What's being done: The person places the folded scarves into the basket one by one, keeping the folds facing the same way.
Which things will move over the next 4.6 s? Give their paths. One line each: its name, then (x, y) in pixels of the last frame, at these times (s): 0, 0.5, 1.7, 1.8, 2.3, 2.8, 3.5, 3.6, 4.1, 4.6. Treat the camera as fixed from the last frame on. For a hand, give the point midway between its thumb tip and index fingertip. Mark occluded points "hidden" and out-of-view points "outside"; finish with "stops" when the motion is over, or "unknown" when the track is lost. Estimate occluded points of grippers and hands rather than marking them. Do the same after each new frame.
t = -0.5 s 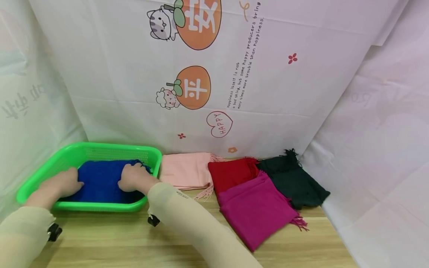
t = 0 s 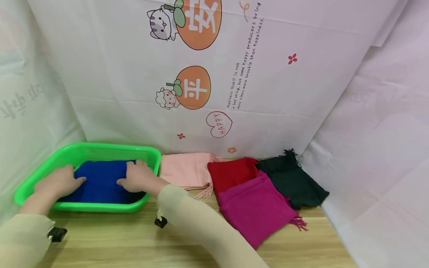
right hand: (127, 171) (138, 166) (175, 170) (179, 171) (195, 173) (210, 174) (228, 175) (231, 175) (245, 175) (256, 180)

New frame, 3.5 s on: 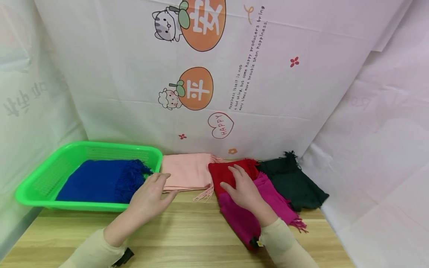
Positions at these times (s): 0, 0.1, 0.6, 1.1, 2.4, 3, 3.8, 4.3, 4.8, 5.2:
left hand: (177, 183) (180, 184) (192, 190) (203, 195) (229, 215) (233, 221) (243, 216) (237, 215) (230, 212) (233, 212)
right hand: (229, 176) (232, 176) (246, 176) (257, 181) (270, 191) (271, 192) (270, 194) (270, 195) (268, 201) (267, 203)

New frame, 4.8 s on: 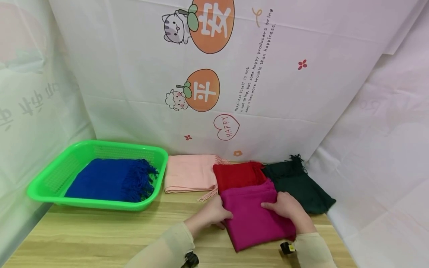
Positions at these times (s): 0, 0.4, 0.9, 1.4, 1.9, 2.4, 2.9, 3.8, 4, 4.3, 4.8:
magenta fringed scarf: (255, 214) (255, 215) (255, 215) (255, 215) (256, 215) (254, 215) (251, 214) (245, 212) (243, 212) (240, 211) (234, 210)
left hand: (235, 214) (237, 214) (241, 216) (243, 215) (242, 214) (239, 211) (236, 208) (229, 206) (227, 205) (224, 205) (218, 202)
right hand: (272, 204) (272, 206) (273, 206) (272, 204) (272, 203) (269, 204) (265, 204) (259, 201) (257, 201) (255, 202) (250, 200)

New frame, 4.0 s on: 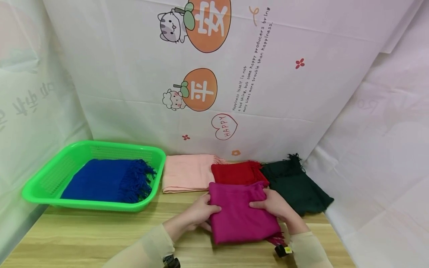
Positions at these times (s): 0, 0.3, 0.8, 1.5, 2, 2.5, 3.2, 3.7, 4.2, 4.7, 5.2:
magenta fringed scarf: (241, 211) (238, 211) (232, 210) (224, 208) (217, 206) (212, 203) (202, 195) (195, 190) (183, 186) (173, 182) (162, 177)
left hand: (225, 205) (222, 205) (216, 202) (207, 197) (201, 195) (196, 190) (187, 181) (179, 175) (167, 169) (156, 164) (146, 158)
right hand: (256, 201) (253, 201) (249, 200) (242, 198) (237, 197) (232, 194) (225, 187) (218, 182) (208, 178) (199, 174) (190, 169)

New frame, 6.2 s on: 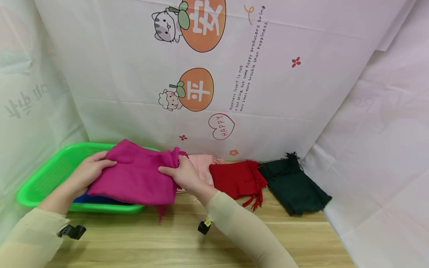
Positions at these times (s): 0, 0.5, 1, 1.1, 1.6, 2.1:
magenta fringed scarf: (136, 174) (125, 173) (115, 173) (113, 173) (106, 174) (101, 174)
left hand: (121, 155) (109, 155) (100, 155) (98, 155) (92, 156) (87, 159)
right hand: (167, 165) (157, 163) (149, 163) (147, 162) (140, 163) (134, 163)

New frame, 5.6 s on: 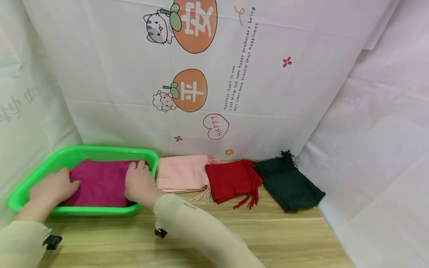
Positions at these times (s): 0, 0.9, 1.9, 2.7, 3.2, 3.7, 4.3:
left hand: (77, 178) (89, 172) (118, 172) (146, 172) (158, 174) (168, 172) (186, 176)
right hand: (135, 176) (141, 170) (163, 174) (192, 172) (208, 170) (221, 169) (236, 171)

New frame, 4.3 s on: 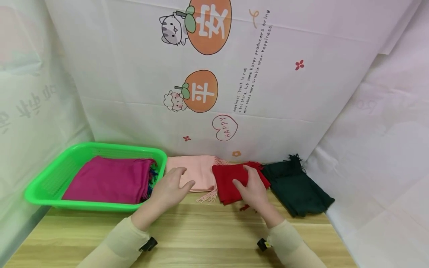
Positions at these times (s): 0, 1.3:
left hand: (194, 176) (232, 192)
right hand: (243, 173) (277, 176)

